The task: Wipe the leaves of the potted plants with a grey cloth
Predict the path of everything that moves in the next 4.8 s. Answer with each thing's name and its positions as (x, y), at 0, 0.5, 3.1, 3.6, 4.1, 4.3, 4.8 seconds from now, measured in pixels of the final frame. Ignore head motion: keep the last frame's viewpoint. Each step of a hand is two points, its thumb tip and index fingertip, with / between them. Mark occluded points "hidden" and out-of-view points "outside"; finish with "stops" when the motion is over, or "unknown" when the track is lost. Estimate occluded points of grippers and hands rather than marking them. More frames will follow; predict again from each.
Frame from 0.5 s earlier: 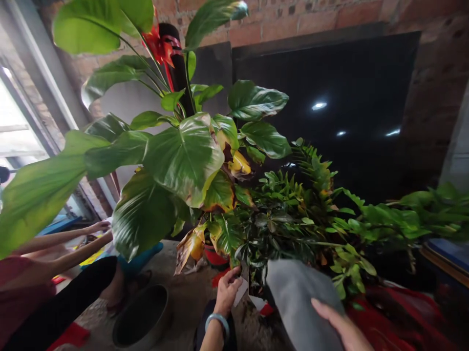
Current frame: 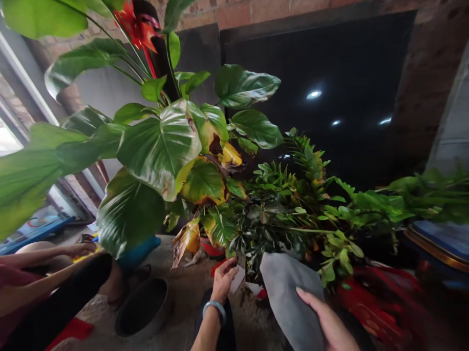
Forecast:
grey cloth: (295, 297) (283, 298) hidden hidden hidden (310, 232) (305, 233)
right hand: (298, 277)/(295, 280) (285, 281)/(284, 285) unknown

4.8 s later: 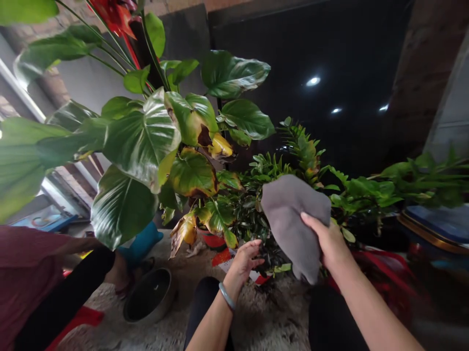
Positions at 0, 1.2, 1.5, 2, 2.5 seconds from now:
grey cloth: (295, 221) (292, 214) (302, 277) (288, 294) hidden
left hand: (261, 248)/(260, 244) (260, 257)/(260, 248) (257, 260)/(258, 250) (240, 255)/(236, 251) (227, 250)/(228, 244)
right hand: (299, 219)/(299, 218) (293, 215)/(294, 215) (301, 255)/(298, 256) (293, 273)/(288, 274) unknown

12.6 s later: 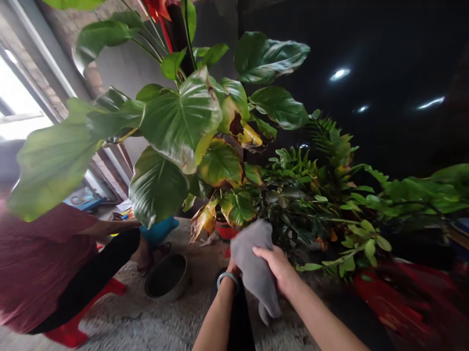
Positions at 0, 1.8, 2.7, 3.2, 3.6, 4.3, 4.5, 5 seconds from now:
grey cloth: (255, 261) (249, 283) (275, 220) (321, 225) (343, 244) (346, 221) (305, 283) (399, 299)
left hand: (242, 240)/(243, 242) (236, 243)/(235, 235) unknown
right hand: (254, 249)/(254, 247) (249, 261)/(249, 256) (277, 226)/(274, 226) (325, 225)/(323, 222) (346, 235)/(342, 231) (346, 227)/(345, 222) (311, 260)/(308, 261) (394, 292)/(395, 288)

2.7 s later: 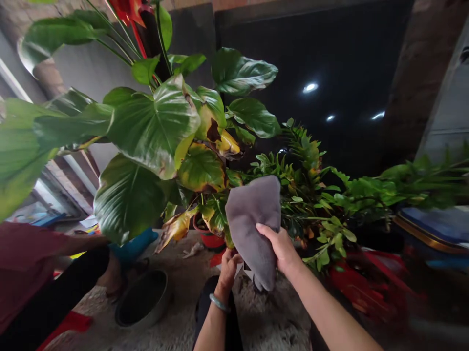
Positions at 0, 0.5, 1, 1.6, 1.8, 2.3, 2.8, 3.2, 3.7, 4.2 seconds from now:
grey cloth: (255, 224) (296, 225) (316, 241) (317, 220) (285, 283) (362, 286) (351, 244) (339, 284) (318, 311) (315, 305)
right hand: (257, 230)/(255, 230) (300, 224)/(299, 222) (318, 232)/(315, 228) (317, 225)/(316, 220) (290, 259)/(288, 261) (358, 279)/(359, 275) (347, 247)/(347, 245) (342, 267)/(334, 266) (320, 285)/(314, 288) (319, 287)/(313, 289)

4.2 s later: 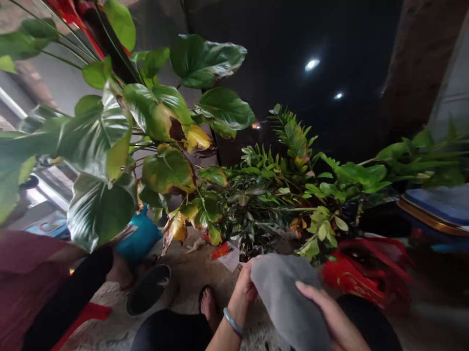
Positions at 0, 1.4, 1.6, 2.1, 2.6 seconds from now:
grey cloth: (290, 298) (269, 212) (272, 272) (274, 252) (267, 220)
left hand: (264, 257)/(263, 262) (243, 233)/(240, 237) (246, 239)/(242, 242) (247, 243)/(241, 244) (246, 247)/(241, 247)
right hand: (294, 281)/(291, 283) (275, 206)/(271, 204) (272, 255)/(271, 256) (271, 235)/(270, 237) (267, 219)/(264, 218)

